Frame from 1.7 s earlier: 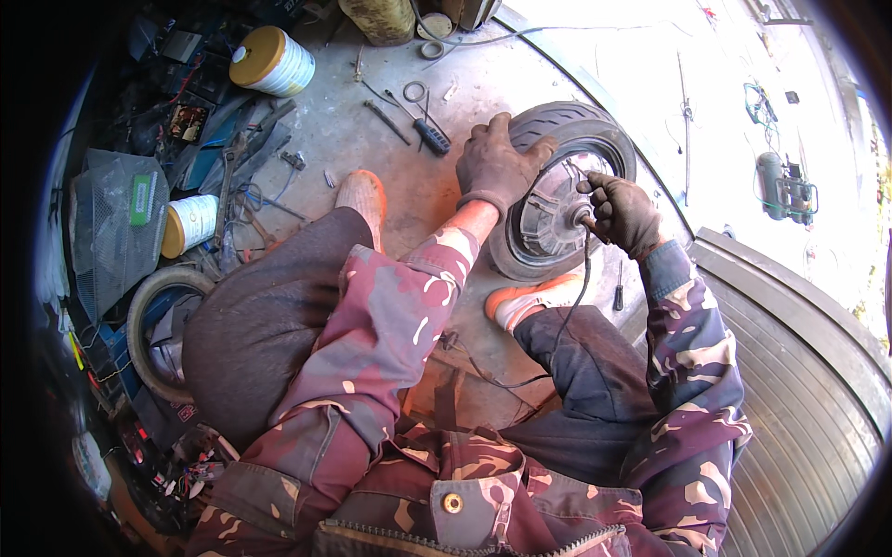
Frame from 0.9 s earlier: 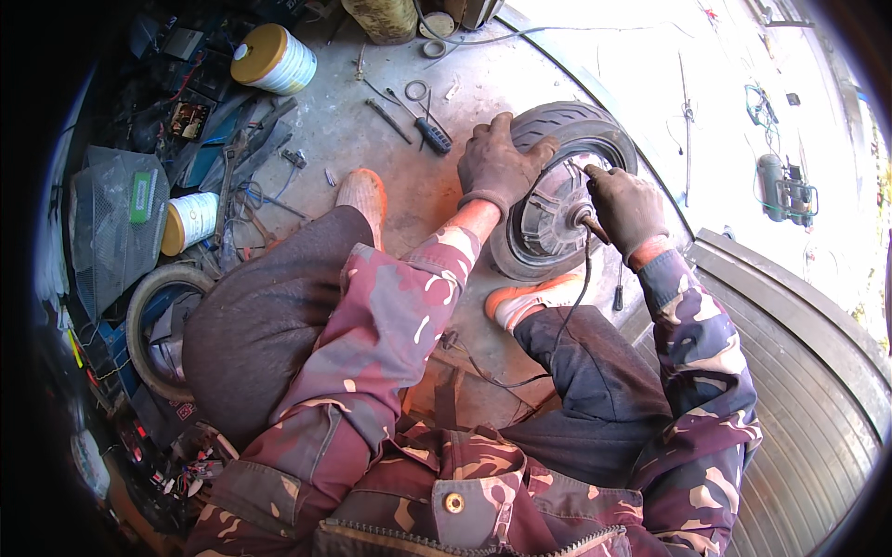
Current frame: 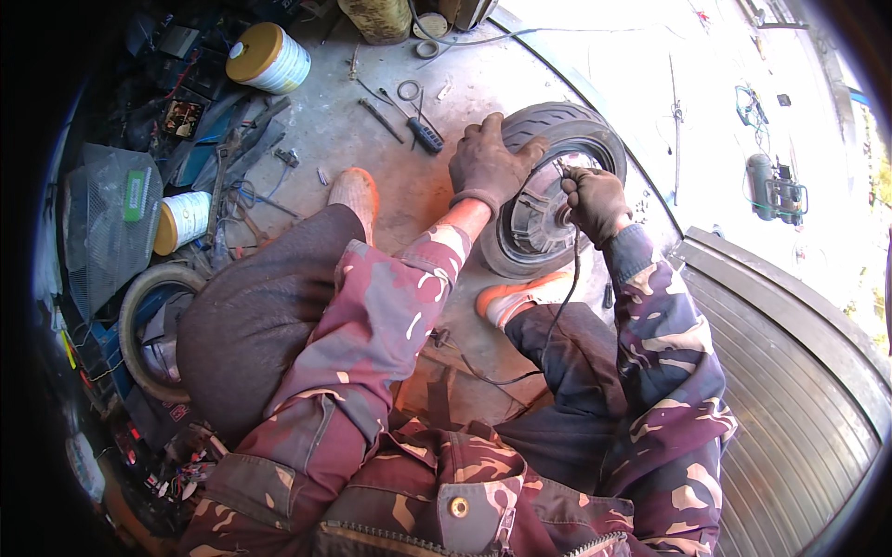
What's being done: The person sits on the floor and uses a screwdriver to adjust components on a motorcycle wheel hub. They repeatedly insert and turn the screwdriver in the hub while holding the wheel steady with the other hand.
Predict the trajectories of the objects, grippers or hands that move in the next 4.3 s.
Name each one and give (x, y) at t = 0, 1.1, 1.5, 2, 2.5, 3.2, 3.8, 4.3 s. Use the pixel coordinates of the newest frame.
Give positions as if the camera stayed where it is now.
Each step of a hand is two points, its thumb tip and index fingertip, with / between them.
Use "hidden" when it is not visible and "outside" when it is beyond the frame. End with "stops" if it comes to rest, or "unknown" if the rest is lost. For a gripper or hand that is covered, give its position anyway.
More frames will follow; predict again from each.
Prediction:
right hand: (570, 170)/(561, 175) (575, 213)/(592, 194) (569, 184)/(575, 193) (578, 174)/(555, 183) (572, 202)/(585, 187) (571, 201)/(581, 191) (595, 170)/(577, 178) (591, 183)/(602, 176)

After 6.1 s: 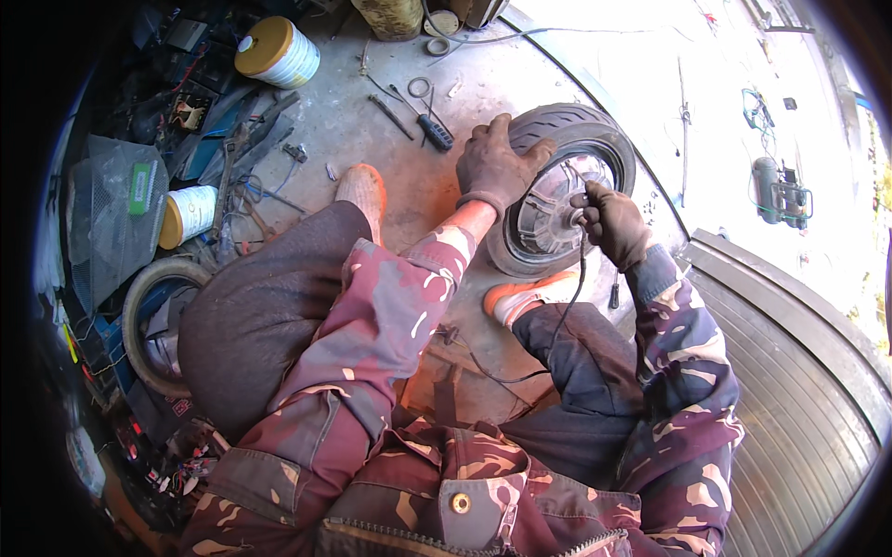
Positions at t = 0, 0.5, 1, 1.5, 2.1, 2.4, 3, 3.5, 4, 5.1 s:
right hand: (589, 181)/(577, 198) (580, 196)/(598, 195) (589, 196)/(598, 199) (603, 184)/(584, 187) (597, 198)/(611, 200) (592, 191)/(595, 205) (583, 195)/(602, 195) (587, 185)/(592, 198) (596, 183)/(592, 196) (583, 192)/(592, 197)

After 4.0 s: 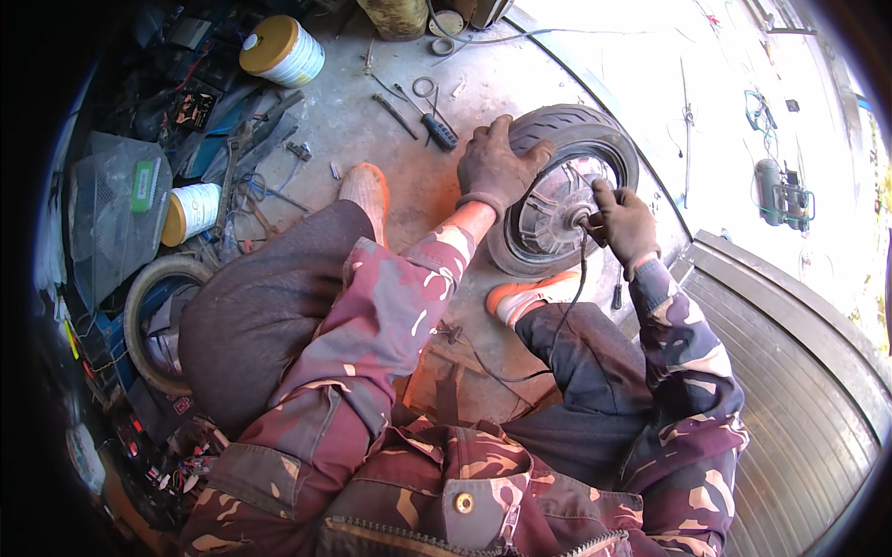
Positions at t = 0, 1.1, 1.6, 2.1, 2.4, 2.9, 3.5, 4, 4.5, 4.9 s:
right hand: (599, 184)/(595, 196) (586, 193)/(594, 197) (583, 208)/(602, 208) (608, 180)/(585, 195) (604, 194)/(613, 183) (594, 185)/(583, 196) (586, 212)/(598, 194) (587, 187)/(588, 200) (601, 180)/(576, 195) (599, 202)/(603, 193)

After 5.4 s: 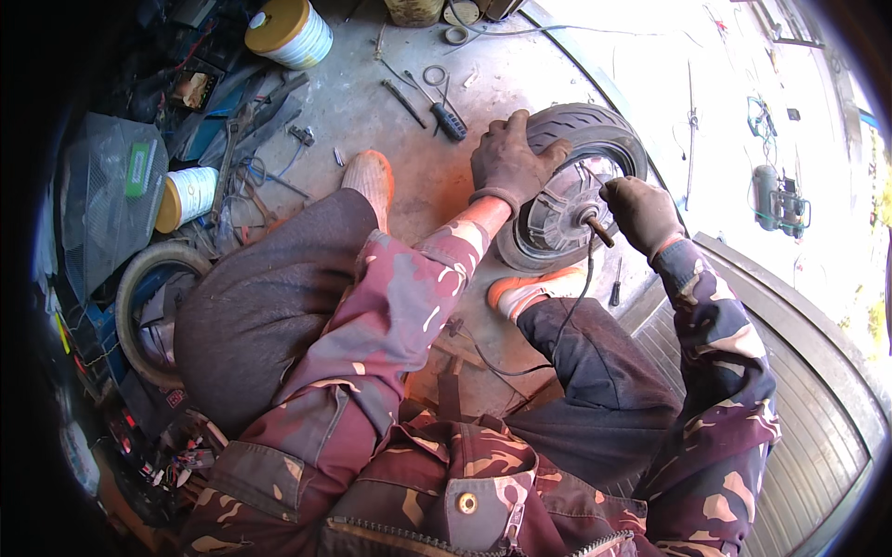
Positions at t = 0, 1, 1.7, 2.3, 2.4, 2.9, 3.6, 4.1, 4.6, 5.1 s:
right hand: (606, 193)/(611, 195) (601, 170)/(586, 180) (589, 186)/(591, 179) (612, 166)/(596, 170) (606, 171)/(608, 166) (609, 196)/(610, 193) (598, 195)/(616, 183) (595, 202)/(614, 204) (612, 177)/(598, 190) (602, 191)/(612, 200)

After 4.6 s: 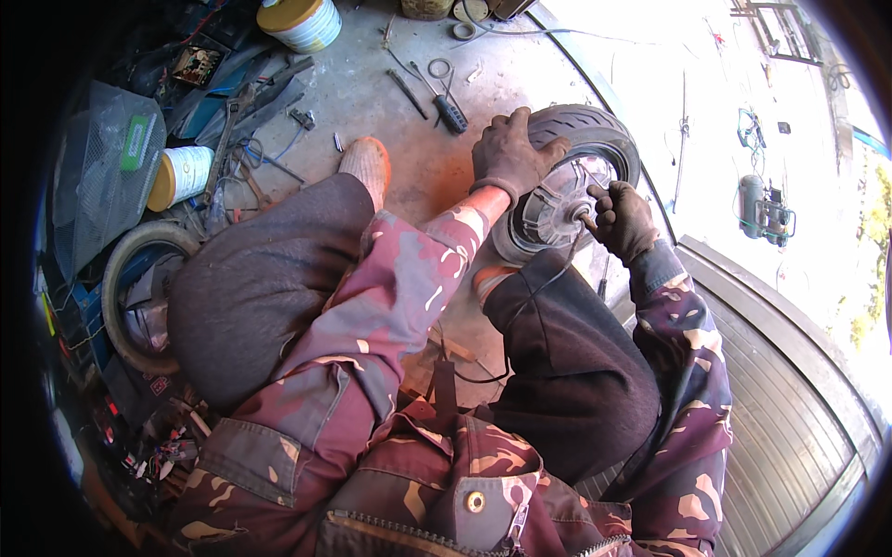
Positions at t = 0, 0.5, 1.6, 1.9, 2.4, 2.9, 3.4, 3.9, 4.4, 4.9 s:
right hand: (607, 176)/(592, 188) (596, 189)/(605, 198) (604, 177)/(610, 186) (597, 182)/(603, 196) (582, 190)/(600, 184) (603, 184)/(620, 183) (594, 176)/(587, 190) (607, 175)/(590, 183) (594, 184)/(598, 196) (585, 197)/(598, 182)

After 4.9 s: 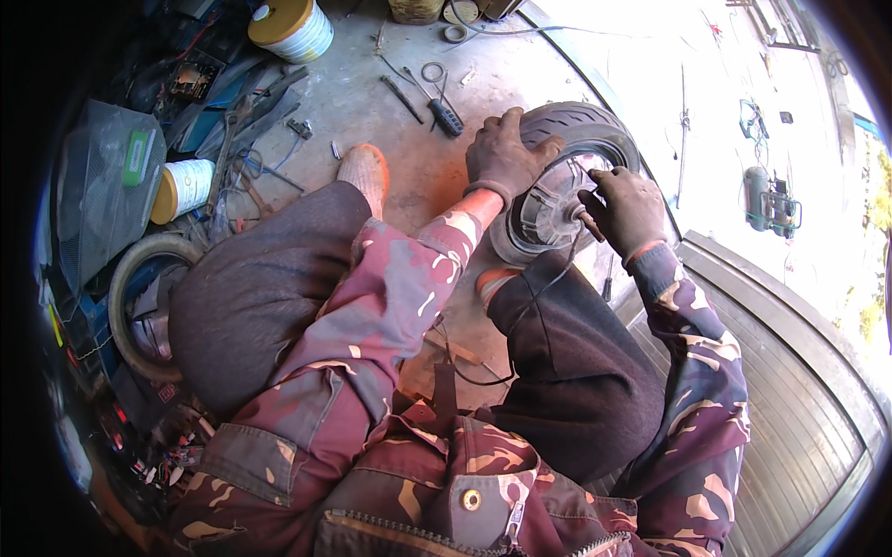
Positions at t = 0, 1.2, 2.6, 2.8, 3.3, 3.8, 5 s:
right hand: (583, 195)/(596, 180) (590, 171)/(572, 190) (588, 173)/(575, 197) (583, 189)/(596, 185) (586, 175)/(597, 186) (598, 176)/(604, 181) (586, 176)/(586, 200)

